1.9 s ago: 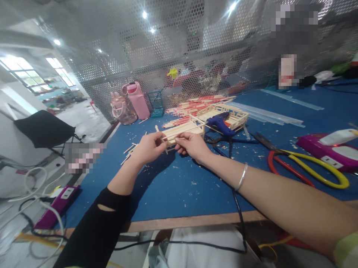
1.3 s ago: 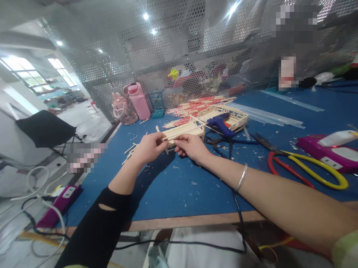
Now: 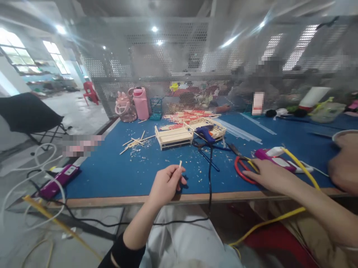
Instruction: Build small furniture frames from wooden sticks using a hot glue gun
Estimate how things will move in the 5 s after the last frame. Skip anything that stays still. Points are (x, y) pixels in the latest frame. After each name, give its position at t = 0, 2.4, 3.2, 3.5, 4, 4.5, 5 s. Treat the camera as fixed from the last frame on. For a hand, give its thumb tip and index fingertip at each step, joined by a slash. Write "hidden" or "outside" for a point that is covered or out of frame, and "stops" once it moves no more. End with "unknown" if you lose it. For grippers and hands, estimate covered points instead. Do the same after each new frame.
short wooden stick piece: (180, 165) (188, 143) (181, 145) (171, 138) (173, 139) stops
blue-handled cutting pliers: (202, 150) (235, 106) (195, 127) (187, 147) (184, 149) stops
left hand: (182, 166)/(184, 172) (192, 148)/(188, 153) (185, 147)/(186, 153) (171, 139)/(175, 147) (171, 139)/(178, 144) (173, 140)/(180, 146) (173, 142)/(178, 148)
right hand: (241, 167)/(245, 164) (239, 116)/(240, 128) (187, 141)/(179, 130) (192, 155)/(181, 138) (193, 160)/(180, 139) (193, 160)/(181, 141) (191, 158)/(184, 152)

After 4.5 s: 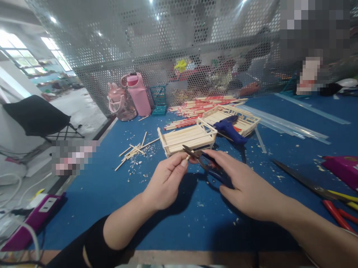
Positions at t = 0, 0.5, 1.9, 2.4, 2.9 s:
blue-handled cutting pliers: (202, 160) (202, 160) (186, 177) stops
black glue gun power cord with plug: (270, 252) (270, 252) (270, 252) (270, 252) outside
left hand: (187, 160)/(198, 163) (186, 159)/(194, 165) (158, 141)/(151, 150) unknown
right hand: (220, 184)/(198, 152) (216, 179)/(204, 170) (193, 188)/(190, 150) (196, 195)/(188, 184) (50, 220)/(37, 214)

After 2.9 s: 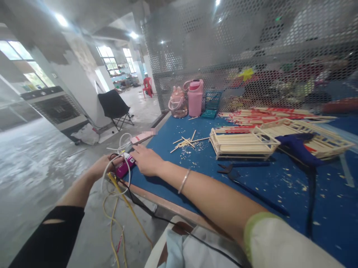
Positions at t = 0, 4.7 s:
black glue gun power cord with plug: (168, 221) outside
left hand: (126, 160)/(121, 164) outside

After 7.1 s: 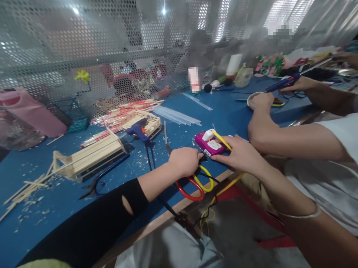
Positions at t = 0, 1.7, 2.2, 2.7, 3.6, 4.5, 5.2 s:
wooden stick bed frame with slats: (91, 157) (91, 157) (91, 157) (45, 190) (52, 188) (55, 206) (70, 193)
black glue gun power cord with plug: (215, 195) (180, 228) (215, 178) stops
left hand: (202, 153)/(195, 160) (117, 266)/outside (44, 162)/(50, 169) (35, 211)/(9, 225) (56, 203)/(27, 223) (58, 149)/(49, 149) (51, 227)/(30, 233)
right hand: (211, 154)/(212, 142) (166, 198)/(175, 194) (138, 172)/(137, 172) (107, 179)/(100, 169) (134, 206)/(135, 204) (71, 254)/(61, 236) (145, 193)/(138, 181)

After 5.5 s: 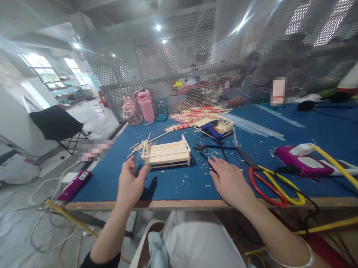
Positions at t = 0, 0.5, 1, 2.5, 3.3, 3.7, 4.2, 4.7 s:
wooden stick bed frame with slats: (167, 153) (167, 154) (177, 153) (167, 144) (177, 147) (176, 149) (174, 152) (174, 158)
short wooden stick piece: hidden (174, 190) (180, 172) (239, 160) (217, 123) (202, 128) (201, 127) (160, 156)
left hand: (144, 167)/(135, 171) (154, 181)/(162, 174) (161, 166)/(153, 156) (146, 132)/(146, 143) (168, 158)/(167, 151) (164, 166)/(158, 164) (155, 159)/(148, 154) (159, 170)/(149, 158)
right hand: (214, 170)/(208, 161) (174, 194)/(170, 201) (174, 176)/(176, 181) (231, 163)/(230, 168) (215, 127)/(210, 136) (201, 128)/(199, 137) (202, 129)/(197, 139) (164, 159)/(164, 163)

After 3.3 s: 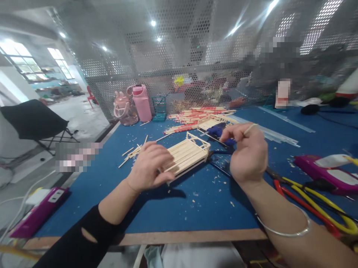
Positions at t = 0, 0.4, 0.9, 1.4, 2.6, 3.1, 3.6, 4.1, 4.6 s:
wooden stick bed frame with slats: (185, 156) (183, 158) (183, 164) (186, 176) (191, 176) (188, 176) (180, 173) (183, 170) (183, 170)
short wooden stick piece: (249, 129) (217, 133) (220, 133) (168, 175) (167, 174) (171, 176) (164, 196) (183, 224) hidden
left hand: (176, 175)/(173, 162) (169, 182)/(160, 179) (160, 176)/(148, 166) (165, 194)/(149, 173) (171, 194)/(149, 170) (178, 203)/(163, 196) (161, 198)/(159, 191) (180, 221)/(180, 217) (179, 210)/(178, 209)
right hand: (244, 133)/(236, 146) (215, 133)/(211, 144) (221, 135)/(214, 147) (175, 180)/(175, 186) (169, 185)/(169, 198) (172, 187)/(175, 197) (166, 206)/(164, 210) (190, 222)/(195, 242) (185, 221)/(175, 212)

